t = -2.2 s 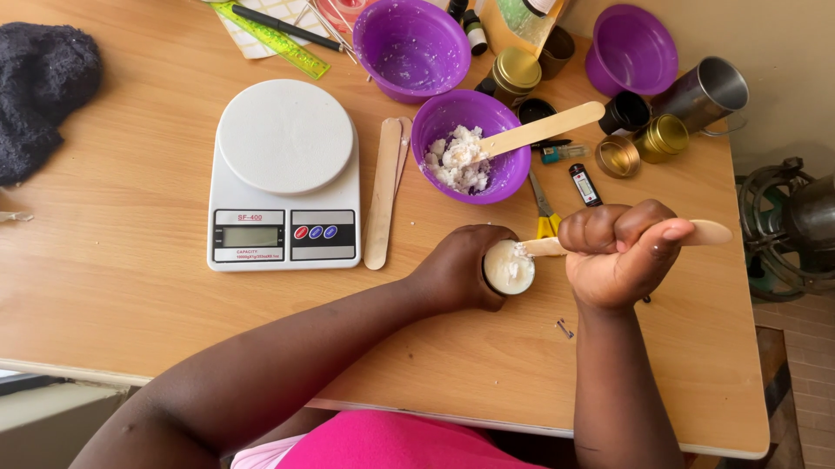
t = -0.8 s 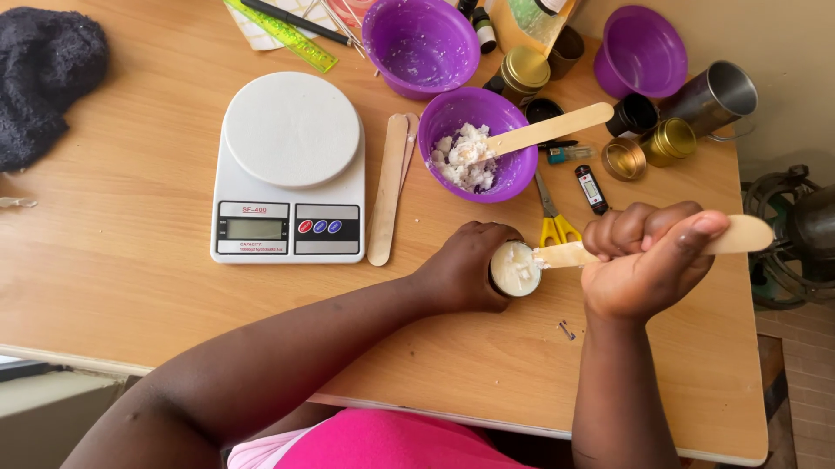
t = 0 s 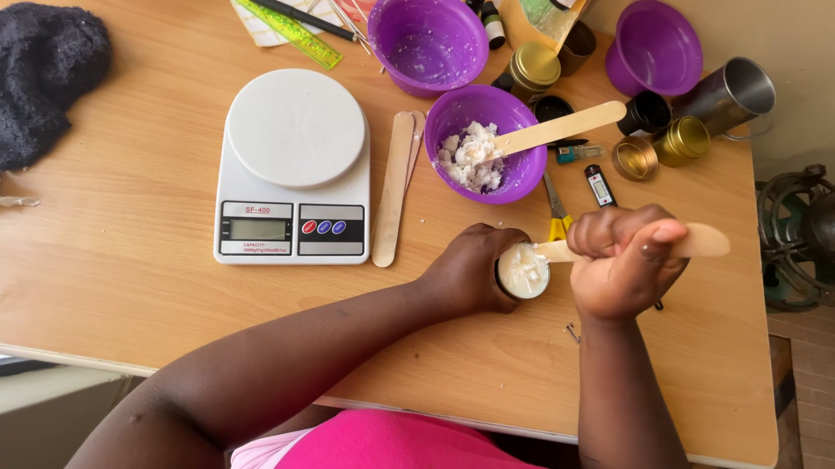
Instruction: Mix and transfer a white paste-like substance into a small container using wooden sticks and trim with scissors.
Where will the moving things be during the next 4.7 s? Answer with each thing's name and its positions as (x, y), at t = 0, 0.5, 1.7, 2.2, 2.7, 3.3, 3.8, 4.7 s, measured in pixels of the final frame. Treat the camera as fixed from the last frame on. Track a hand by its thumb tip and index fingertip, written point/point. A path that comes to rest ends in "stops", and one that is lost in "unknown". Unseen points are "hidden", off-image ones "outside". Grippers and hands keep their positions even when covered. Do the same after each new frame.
wide wooden craft stick: (626, 246) (631, 223) (634, 222) (667, 255) (663, 259) (638, 250) (633, 204) (633, 263)
left hand: (518, 297)/(526, 261) (516, 298)/(526, 264) (515, 300)/(537, 249) (510, 301)/(529, 241) (511, 299)/(524, 240) (520, 294)/(536, 244) stops
right hand: (674, 233)/(627, 252) (690, 192)/(638, 224) (721, 174)/(661, 211) (753, 250)/(670, 261) (750, 251)/(662, 270) (694, 238)/(632, 259) (705, 154)/(652, 198) (678, 262)/(628, 270)

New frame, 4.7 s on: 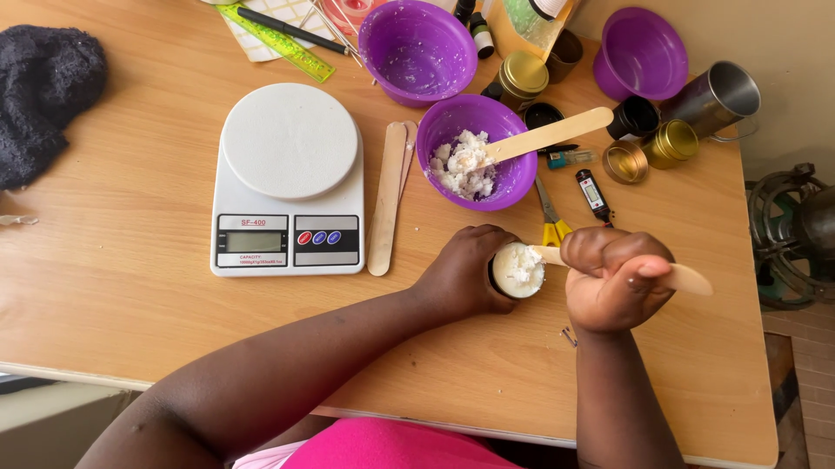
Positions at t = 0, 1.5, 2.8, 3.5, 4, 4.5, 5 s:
wide wooden craft stick: (618, 267) (616, 202) (597, 264) (648, 242) (642, 246) (630, 235) (633, 214)
left hand: (512, 302)/(523, 251) (510, 300)/(520, 259) (522, 306)/(506, 248) (505, 303)/(518, 233) (505, 301)/(521, 239) (516, 306)/(522, 249) (521, 304)/(523, 247)
right hand: (660, 265)/(615, 274) (662, 156)/(623, 194) (628, 256)/(590, 278) (712, 211)/(655, 239) (694, 211)/(641, 247) (680, 199)/(628, 237) (677, 162)/(641, 215)

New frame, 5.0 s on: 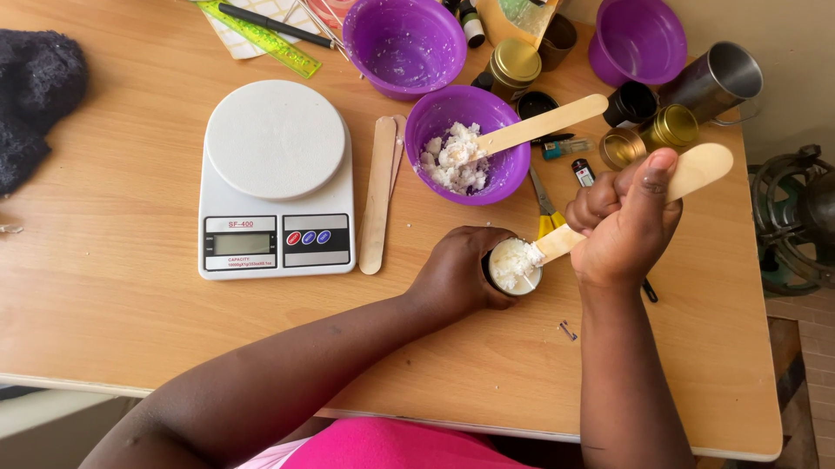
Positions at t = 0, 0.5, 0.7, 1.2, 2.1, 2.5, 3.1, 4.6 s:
wide wooden craft stick: (628, 207) (600, 191) (607, 193) (630, 238) (618, 251) (652, 239) (654, 244) (595, 143)
right hand: (671, 152)/(636, 208) (627, 128)/(603, 191) (645, 126)/(615, 188) (697, 199)/(642, 240) (671, 219)/(617, 252) (737, 207)/(671, 236) (736, 210)/(668, 239) (617, 109)/(584, 146)

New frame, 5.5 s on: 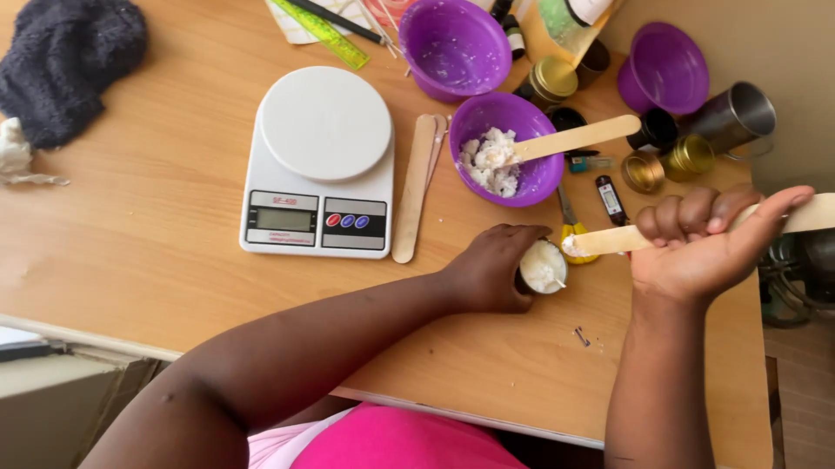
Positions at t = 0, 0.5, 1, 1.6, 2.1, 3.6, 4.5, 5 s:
small gold tin of white wax: (541, 267) (539, 259) (542, 260) (569, 248) (509, 126) (514, 143) (549, 280) (543, 274)
wide wooden craft stick: (705, 228) (673, 243) (679, 272) (778, 236) (666, 148) (644, 152) (753, 199) (666, 254)
left hand: (529, 299)/(548, 230) (530, 296)/(544, 224) (539, 290)/(544, 242) (576, 294)/(559, 195) (510, 162)/(515, 94) (497, 172)/(536, 116) (539, 306)/(546, 243) (518, 297)/(554, 236)
right hand: (802, 204)/(716, 233) (685, 198)/(654, 244) (684, 235)/(649, 288) outside/(787, 241) (768, 115)/(674, 150) (702, 108)/(632, 149) (826, 136)/(760, 196) (673, 211)/(646, 264)

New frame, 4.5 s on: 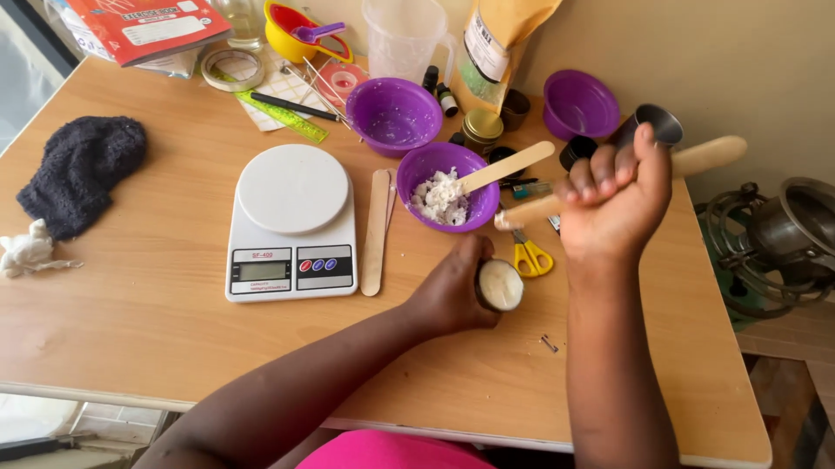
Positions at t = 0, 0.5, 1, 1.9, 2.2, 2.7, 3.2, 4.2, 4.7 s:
wide wooden craft stick: (620, 184) (581, 243) (589, 244) (556, 243) (540, 239) (584, 238) (554, 249) (566, 226) (556, 228)
left hand: (495, 310)/(489, 253) (476, 306)/(496, 246) (485, 304)/(494, 254) (485, 305)/(499, 263) stops
right hand: (651, 127)/(624, 180) (576, 206)/(568, 255) (589, 209)/(582, 258) (524, 218)/(532, 259) (511, 215)/(519, 255) (571, 205)/(573, 251) (529, 217)/(531, 261) (548, 192)/(552, 237) (534, 194)/(538, 239)

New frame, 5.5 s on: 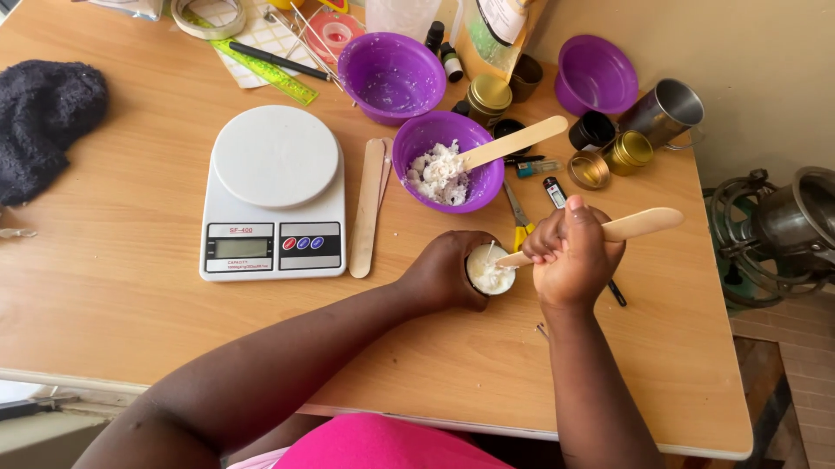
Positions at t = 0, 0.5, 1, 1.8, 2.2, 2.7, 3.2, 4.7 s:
small gold tin of white wax: (491, 268) (491, 267) (489, 266) (490, 264) (507, 242) hidden hidden (477, 260)
wide wooden craft stick: (587, 238) (568, 219) (603, 235) (581, 239) (644, 240) (534, 175) (542, 184) (554, 215)
left hand: (483, 298)/(498, 259) (482, 296)/(498, 259) (480, 302)/(491, 233) (487, 292)/(492, 238) (510, 272)/(514, 209) (437, 134)/(474, 99) (445, 139)/(481, 132) (476, 303)/(477, 233)
right hand: (574, 198)/(568, 247) (553, 181)/(556, 228) (593, 198)/(589, 247) (573, 199)/(564, 254) (670, 201)/(624, 248) (547, 157)/(513, 140) (553, 162)/(517, 150) (556, 185)/(521, 209)

